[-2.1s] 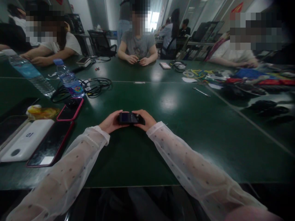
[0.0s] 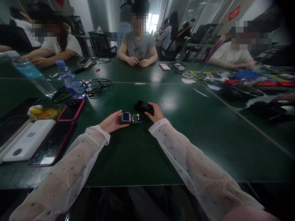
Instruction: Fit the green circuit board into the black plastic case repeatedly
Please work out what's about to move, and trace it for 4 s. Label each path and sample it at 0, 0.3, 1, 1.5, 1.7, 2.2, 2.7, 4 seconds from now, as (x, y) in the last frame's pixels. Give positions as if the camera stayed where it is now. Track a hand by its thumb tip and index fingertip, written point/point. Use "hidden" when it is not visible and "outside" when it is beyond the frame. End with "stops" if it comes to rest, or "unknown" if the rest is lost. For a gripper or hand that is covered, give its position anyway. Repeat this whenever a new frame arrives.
black plastic case: (145, 108) (144, 108) (145, 107) (141, 107) (138, 110) (134, 118) stops
left hand: (122, 110)/(127, 112) (123, 111)/(127, 112) (122, 110)/(127, 112) (123, 111)/(127, 111) (123, 110)/(128, 112) (122, 107)/(128, 113) (126, 116)/(129, 112) (126, 116)/(129, 111)
right hand: (146, 113)/(147, 103) (146, 113)/(147, 103) (145, 113)/(147, 104) (142, 116)/(145, 103) (141, 118)/(142, 106) (137, 124)/(136, 113) stops

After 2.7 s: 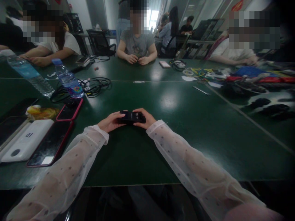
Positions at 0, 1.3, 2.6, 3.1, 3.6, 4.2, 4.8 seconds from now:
black plastic case: (132, 117) (132, 117) (133, 117) (141, 104) (145, 106) stops
left hand: (125, 115)/(128, 111) (125, 115)/(128, 110) (123, 110)/(128, 111) (122, 108)/(128, 112) (121, 108)/(128, 112) (123, 110)/(127, 111) (123, 111)/(126, 111)
right hand: (135, 124)/(134, 113) (136, 124)/(133, 112) (135, 124)/(134, 112) (143, 112)/(145, 100) (146, 111)/(148, 102) stops

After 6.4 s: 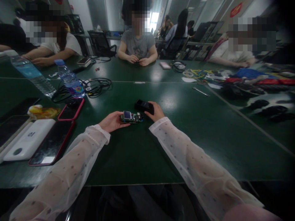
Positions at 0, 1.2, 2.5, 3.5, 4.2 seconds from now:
black plastic case: (144, 107) (144, 107) (136, 111) (133, 118) (133, 118)
left hand: (124, 113)/(129, 113) (124, 115)/(129, 111) (122, 107)/(130, 112) (125, 116)/(129, 112) (126, 117)/(129, 111)
right hand: (146, 112)/(147, 103) (146, 112)/(148, 102) (138, 119)/(140, 106) (136, 125)/(134, 113) (136, 125)/(135, 113)

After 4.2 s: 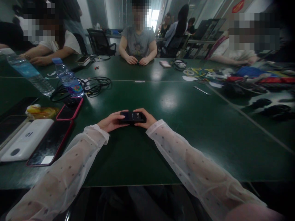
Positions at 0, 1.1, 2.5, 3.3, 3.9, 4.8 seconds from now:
black plastic case: (133, 117) (133, 117) (132, 117) (133, 117) (149, 100) (148, 105)
left hand: (125, 116)/(128, 110) (125, 115)/(129, 111) (125, 113)/(128, 111) (122, 108)/(129, 111) (122, 108)/(128, 112) (125, 112)/(128, 111)
right hand: (136, 125)/(134, 112) (135, 124)/(134, 112) (135, 125)/(134, 112) (134, 124)/(134, 111) (147, 108)/(153, 97) (148, 111)/(152, 102)

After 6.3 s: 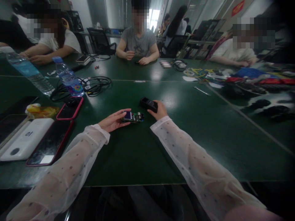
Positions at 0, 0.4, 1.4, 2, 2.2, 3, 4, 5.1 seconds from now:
black plastic case: (148, 105) (148, 105) (148, 105) (144, 105) (138, 112) (134, 117) (135, 115) (151, 104)
left hand: (126, 114)/(130, 109) (124, 111)/(129, 109) (123, 110)/(129, 109) (122, 108)/(129, 111) (122, 108)/(129, 110) (126, 112)/(129, 111) (123, 108)/(129, 110) (127, 116)/(130, 111)
right hand: (149, 111)/(153, 102) (149, 111)/(152, 101) (149, 111)/(152, 101) (143, 111)/(147, 101) (139, 119)/(140, 106) (136, 125)/(134, 112) (136, 124)/(136, 111) (150, 110)/(154, 101)

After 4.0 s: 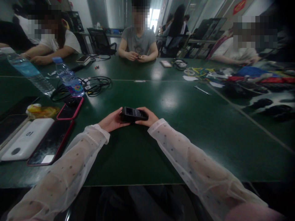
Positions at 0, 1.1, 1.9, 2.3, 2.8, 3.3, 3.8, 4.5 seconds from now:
black plastic case: (135, 115) (151, 104) stops
left hand: (123, 108)/(129, 110) (127, 116)/(130, 111) (131, 125)/(132, 112) (130, 123)/(130, 112) (128, 122)/(129, 110) (125, 119)/(125, 106) (123, 115)/(122, 106) (123, 115)/(125, 108)
right hand: (136, 123)/(136, 111) (151, 109)/(154, 101) stops

